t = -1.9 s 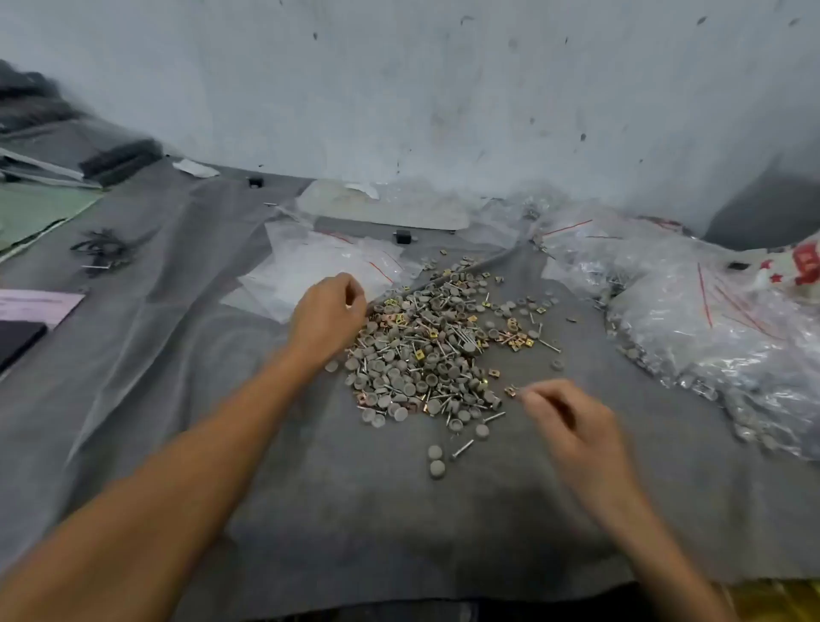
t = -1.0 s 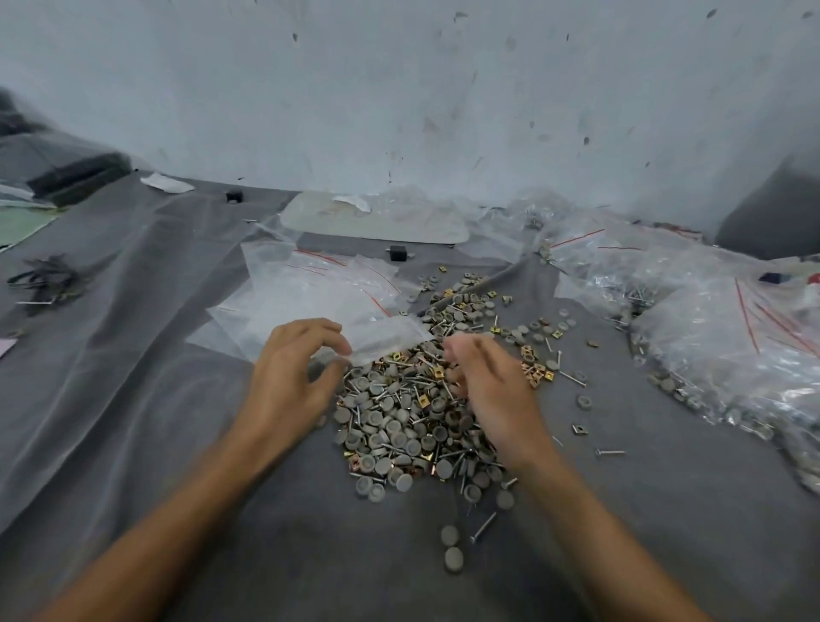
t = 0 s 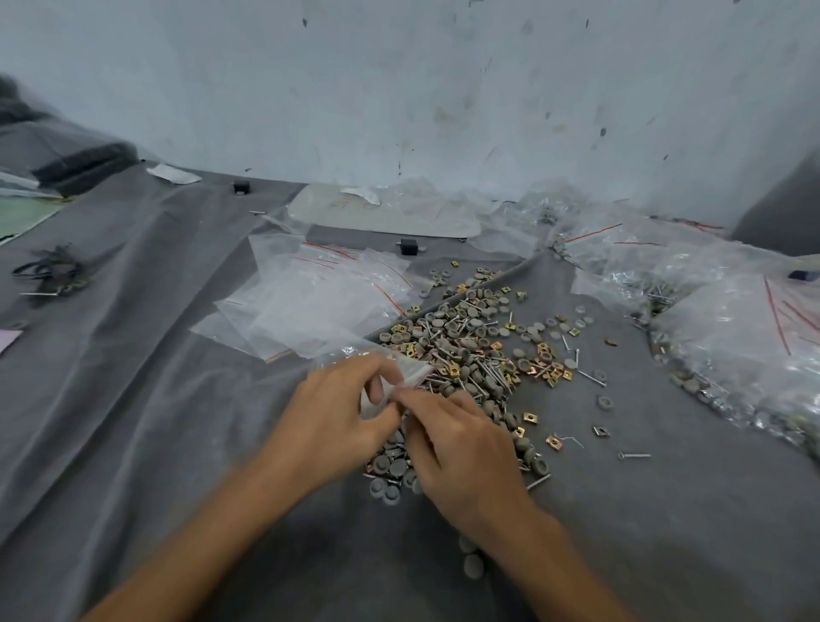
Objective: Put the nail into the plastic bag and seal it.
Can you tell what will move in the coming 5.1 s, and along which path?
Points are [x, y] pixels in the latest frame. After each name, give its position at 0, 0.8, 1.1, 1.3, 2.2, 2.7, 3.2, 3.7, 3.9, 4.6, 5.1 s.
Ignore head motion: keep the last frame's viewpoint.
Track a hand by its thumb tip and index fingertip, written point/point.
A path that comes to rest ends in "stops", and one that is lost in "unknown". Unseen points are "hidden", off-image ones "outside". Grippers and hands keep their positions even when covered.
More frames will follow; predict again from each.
small clear zip bag with red strip: [388, 372] [378, 365] [387, 372] [388, 373] [392, 375] [409, 380] [411, 380] [407, 383] [405, 383] [408, 380] [398, 366]
silver nails: hidden hidden hidden hidden [510, 350] [424, 372] [424, 359] [427, 343] [421, 344] hidden hidden
left hand: [403, 401]/[400, 387] [355, 367]/[369, 353] [365, 372]/[383, 356] [365, 375]/[383, 359] [379, 367]/[388, 353] [398, 370]/[411, 361] [397, 371]/[410, 359] [396, 373]/[412, 362] [394, 373]/[414, 361] [390, 367]/[406, 357] [373, 355]/[388, 347]
right hand: [410, 424]/[391, 390] [479, 365]/[464, 349] [495, 358]/[491, 355] [481, 364]/[485, 363] [512, 360]/[500, 354] [430, 381]/[423, 373] [433, 369]/[422, 357] [435, 352]/[413, 354] [429, 353]/[409, 351] [426, 360]/[408, 332] [476, 366]/[485, 376]

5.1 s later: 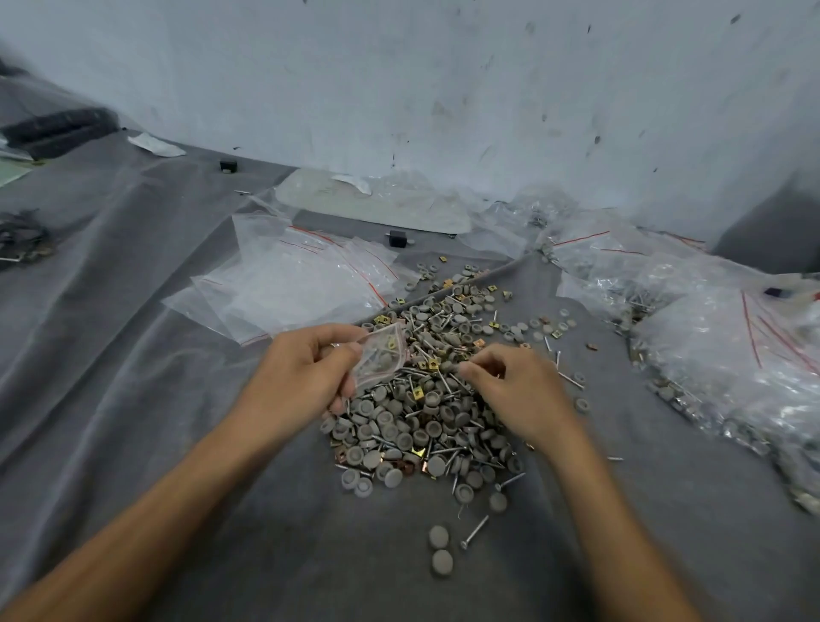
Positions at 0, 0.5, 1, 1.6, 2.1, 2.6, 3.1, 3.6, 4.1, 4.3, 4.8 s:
small clear zip bag with red strip: [378, 357] [377, 355] [379, 356] [377, 358] [379, 357] [388, 363] [387, 372] [386, 373] [392, 369] [392, 366] [359, 337]
silver nails: hidden hidden hidden [486, 344] [484, 346] [428, 349] [407, 357] [397, 355] [404, 342] hidden hidden
left hand: [352, 343]/[369, 336] [352, 343]/[369, 337] [354, 344]/[370, 337] [354, 347]/[370, 338] [356, 346]/[370, 339] [367, 354]/[380, 344] [375, 355]/[388, 346] [374, 355]/[389, 348] [371, 357]/[387, 345] [373, 359]/[387, 344] [331, 329]/[352, 320]
right hand: [457, 361]/[466, 372] [457, 377]/[465, 365] [478, 362]/[474, 359] [486, 353]/[480, 337] [481, 349]/[473, 338] [425, 352]/[418, 332] [407, 359]/[395, 350] [403, 356]/[399, 349] [417, 345]/[411, 338] [427, 335]/[424, 332] [461, 370]/[463, 368]

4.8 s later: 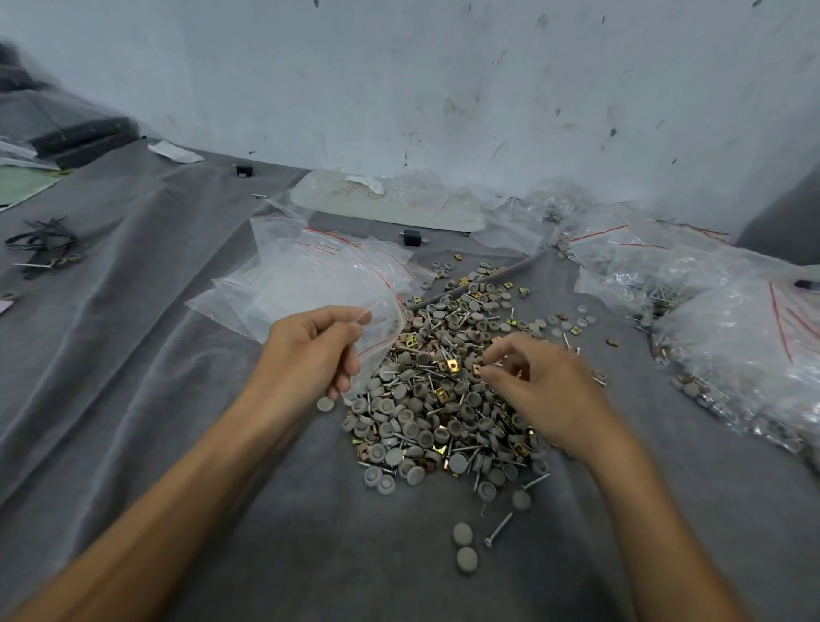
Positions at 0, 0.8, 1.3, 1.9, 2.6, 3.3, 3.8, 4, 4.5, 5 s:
small clear zip bag with red strip: [379, 336] [397, 345] [410, 360] [398, 348] [399, 348] [402, 350] stops
left hand: [351, 328]/[372, 319] [370, 342]/[389, 331] [387, 354]/[403, 343] [372, 344]/[390, 335] [374, 342]/[391, 332] [377, 344]/[394, 334] stops
right hand: [481, 367]/[483, 365] [473, 403]/[460, 394] [449, 345]/[442, 328] [437, 365]/[431, 361] [401, 436]/[395, 399] [398, 436]/[388, 393] [406, 433]/[400, 411] [409, 416]/[405, 403] [428, 387]/[434, 386] [479, 348]/[473, 349]

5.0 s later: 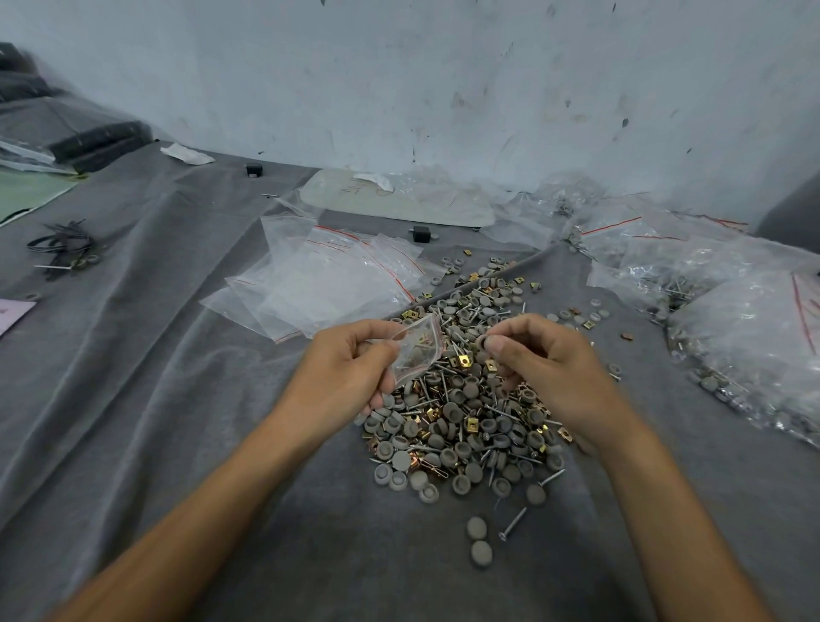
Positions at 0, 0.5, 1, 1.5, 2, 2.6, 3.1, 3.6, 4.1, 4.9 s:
small clear zip bag with red strip: [415, 349] [419, 357] [422, 359] [421, 361] [423, 360] [402, 334] [399, 334] [401, 334] [419, 353] [408, 341]
left hand: [389, 344]/[405, 332] [397, 347]/[416, 339] [400, 348]/[416, 339] [402, 348]/[421, 341] [399, 351]/[417, 338] [374, 332]/[392, 321] [373, 330]/[390, 320] [374, 331]/[390, 320] [393, 346]/[409, 331] [378, 335]/[395, 322]
right hand: [491, 342]/[485, 343] [442, 342]/[435, 330] [445, 346]/[437, 325] [435, 354]/[429, 337] [439, 343]/[441, 313] [436, 372]/[429, 368] [432, 407]/[426, 409] [432, 405]/[430, 401] [448, 330]/[451, 324] [460, 370]/[457, 352]

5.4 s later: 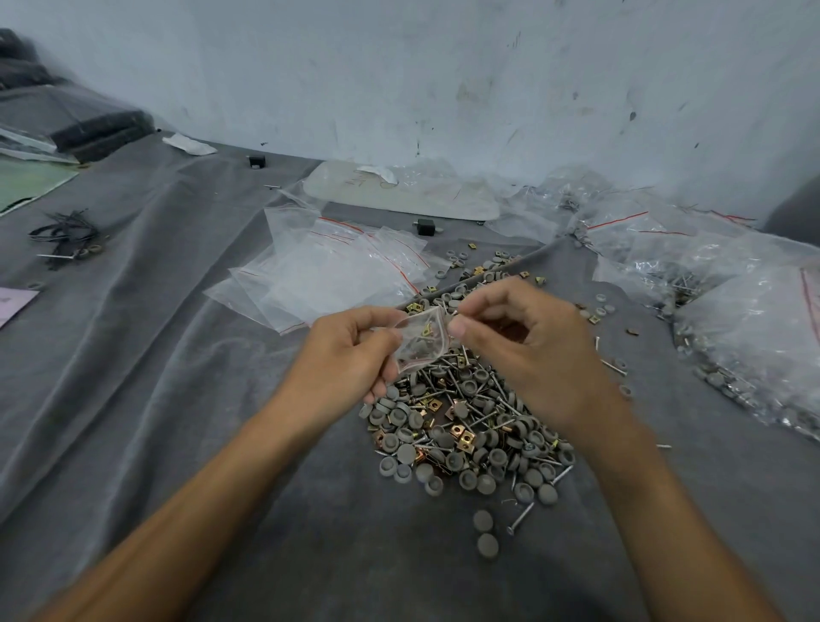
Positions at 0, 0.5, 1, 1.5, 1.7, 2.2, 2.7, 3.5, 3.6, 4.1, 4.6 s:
small brass clips: hidden hidden hidden hidden hidden [492, 355] [488, 332] [445, 333] [444, 334] hidden hidden
right hand: [453, 322]/[458, 313] [457, 435]/[437, 416] [459, 448]/[452, 419] [469, 446]/[471, 426] [477, 453]/[478, 434] [494, 362]/[491, 365] [495, 336]/[486, 332] [453, 336]/[446, 321] [455, 336]/[448, 325] [454, 333]/[449, 309] [454, 354]/[450, 353]

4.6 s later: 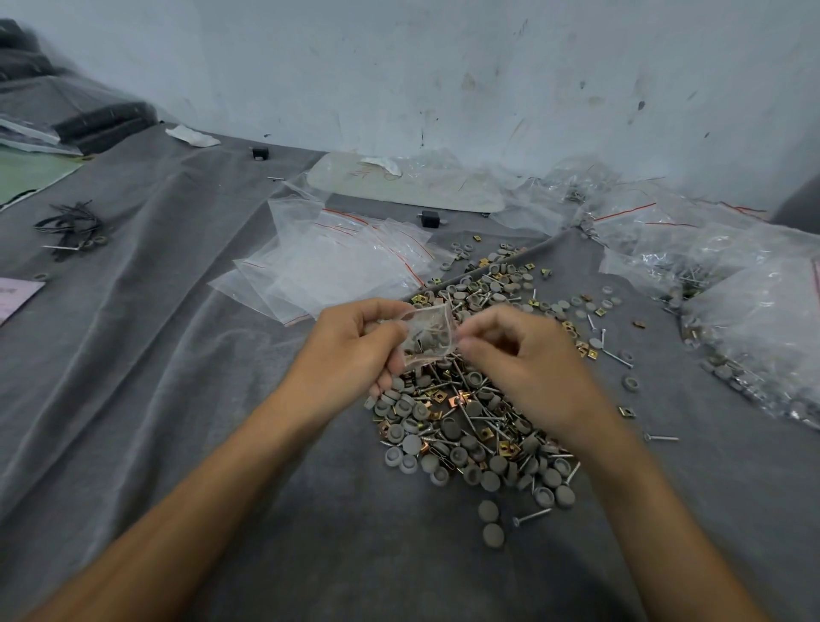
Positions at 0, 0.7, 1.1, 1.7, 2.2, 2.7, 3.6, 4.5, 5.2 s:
small clear zip bag with red strip: [427, 335] [421, 334] [420, 335] [423, 345] [439, 315] [495, 340] [497, 379] [496, 352] [491, 343]
left hand: [398, 325]/[419, 313] [392, 320]/[410, 303] [392, 321]/[410, 306] [398, 324]/[421, 312] [423, 301]/[423, 290] [446, 268]/[446, 266] [506, 315]/[506, 315] [467, 276]/[468, 279] [433, 269]/[439, 274]
right hand: [460, 345]/[456, 343] [437, 408]/[442, 412] [425, 405]/[443, 404] [467, 359]/[430, 342] [476, 299]/[477, 290] [516, 280]/[522, 275] [502, 320]/[514, 319] [558, 298]/[560, 300] [567, 280]/[570, 289]

